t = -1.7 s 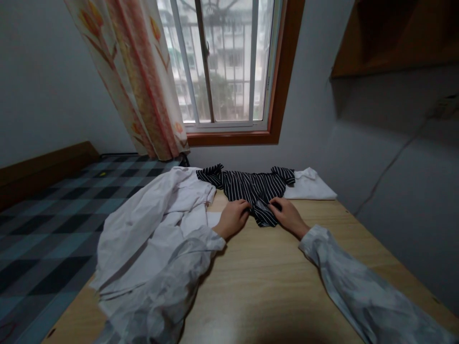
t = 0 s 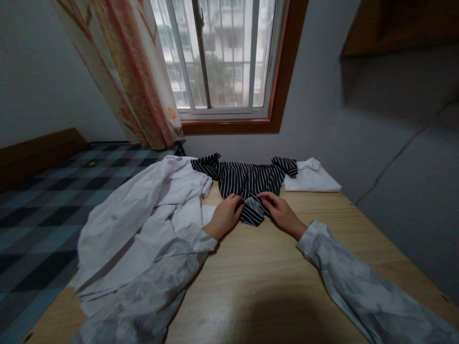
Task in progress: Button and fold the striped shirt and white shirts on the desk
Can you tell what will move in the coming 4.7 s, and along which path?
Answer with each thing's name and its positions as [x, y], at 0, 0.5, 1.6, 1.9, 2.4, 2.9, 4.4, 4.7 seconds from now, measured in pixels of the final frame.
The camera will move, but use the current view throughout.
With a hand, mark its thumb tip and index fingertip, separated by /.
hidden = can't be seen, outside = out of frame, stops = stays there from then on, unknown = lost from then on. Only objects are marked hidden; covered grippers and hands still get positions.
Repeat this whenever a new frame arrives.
right hand: [263, 200]/[257, 199] [257, 198]/[256, 194] [249, 205]/[252, 199] [251, 203]/[252, 200] [251, 202]/[251, 203] [251, 202]/[251, 204] [275, 183]/[279, 174] unknown

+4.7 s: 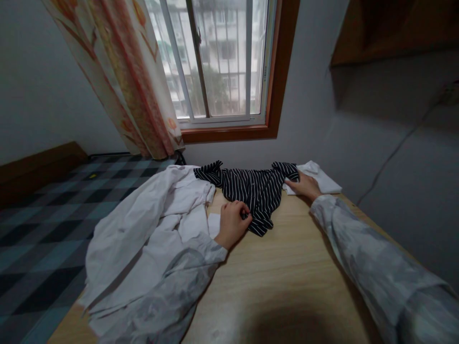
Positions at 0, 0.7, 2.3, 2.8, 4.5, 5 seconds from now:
black shirt with white stripes: [253, 192] [251, 192] [247, 223] [235, 218] [230, 205] [247, 201]
left hand: [248, 214]/[248, 213] [245, 209]/[249, 206] [232, 211]/[237, 213] [215, 194]/[212, 196] [169, 167]/[168, 179] unknown

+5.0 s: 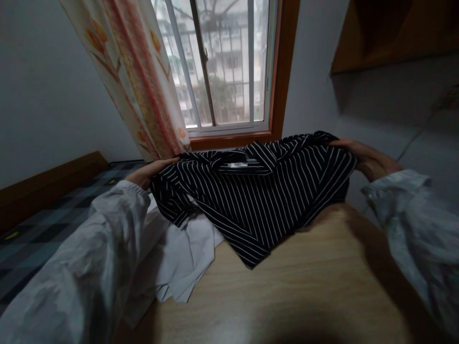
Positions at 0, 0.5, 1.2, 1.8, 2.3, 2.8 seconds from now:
black shirt with white stripes: [249, 204] [263, 202] [263, 201] [274, 210] [270, 210] [270, 211]

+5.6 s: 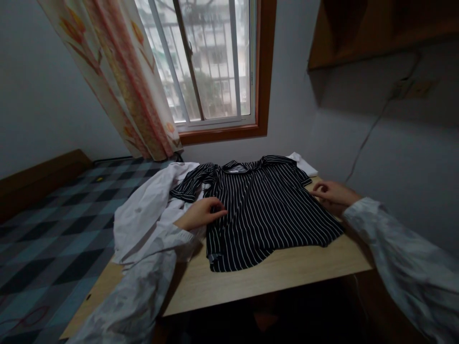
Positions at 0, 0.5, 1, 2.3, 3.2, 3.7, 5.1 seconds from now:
black shirt with white stripes: [262, 210] [257, 214] [259, 217] [247, 213] [257, 211] [262, 215] [260, 218]
left hand: [228, 213]/[224, 213] [191, 186]/[189, 188] unknown
right hand: [308, 193]/[313, 194] [295, 176]/[298, 175] [322, 152]/[322, 152] [248, 162]/[249, 154] [295, 186]/[296, 188] [307, 197]/[311, 196] [296, 185]/[300, 188]

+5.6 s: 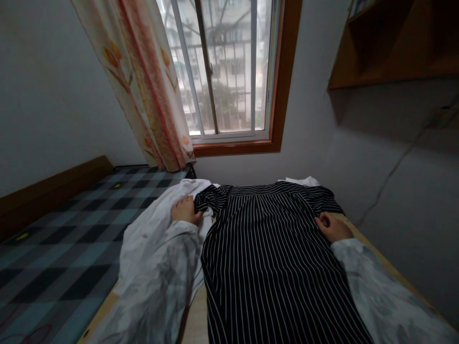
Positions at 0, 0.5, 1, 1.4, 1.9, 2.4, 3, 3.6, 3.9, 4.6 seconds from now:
black shirt with white stripes: [269, 253] [270, 253] [273, 254] [262, 256] [265, 252] [267, 254] [264, 253] [261, 252] [258, 249] [251, 246]
left hand: [202, 209]/[195, 201] [222, 183]/[225, 184] [235, 217]/[229, 211] [233, 222]/[227, 223] [228, 221]/[226, 225] [233, 227]/[229, 221] [227, 219]/[222, 216] [217, 221]/[214, 221] [221, 219]/[220, 220] [214, 215]/[217, 223]
right hand: [315, 219]/[321, 223] [318, 216]/[321, 218] [294, 211]/[296, 206] [250, 203]/[249, 201] [260, 189]/[266, 193] [270, 195]/[274, 192] [269, 205]/[272, 202] [264, 202]/[263, 196] [243, 197]/[243, 193] [225, 195]/[226, 186]

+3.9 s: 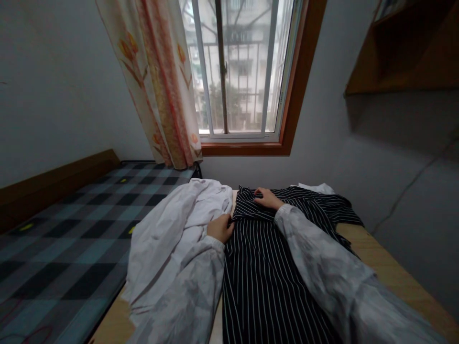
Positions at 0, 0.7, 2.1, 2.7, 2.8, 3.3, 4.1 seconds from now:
black shirt with white stripes: [271, 256] [258, 250] [300, 281] [318, 306] [318, 307] [315, 308] [299, 279]
left hand: [234, 222]/[231, 222] [226, 217]/[228, 225] [221, 262]/[229, 239] [233, 286]/[241, 244] [227, 300]/[240, 252] [233, 260]/[238, 237] [260, 224]/[256, 210]
right hand: [255, 199]/[254, 195] [235, 196]/[237, 187] [315, 246]/[313, 228] [336, 254]/[333, 235] [336, 253]/[333, 234] [335, 253]/[332, 234] [338, 259]/[334, 238]

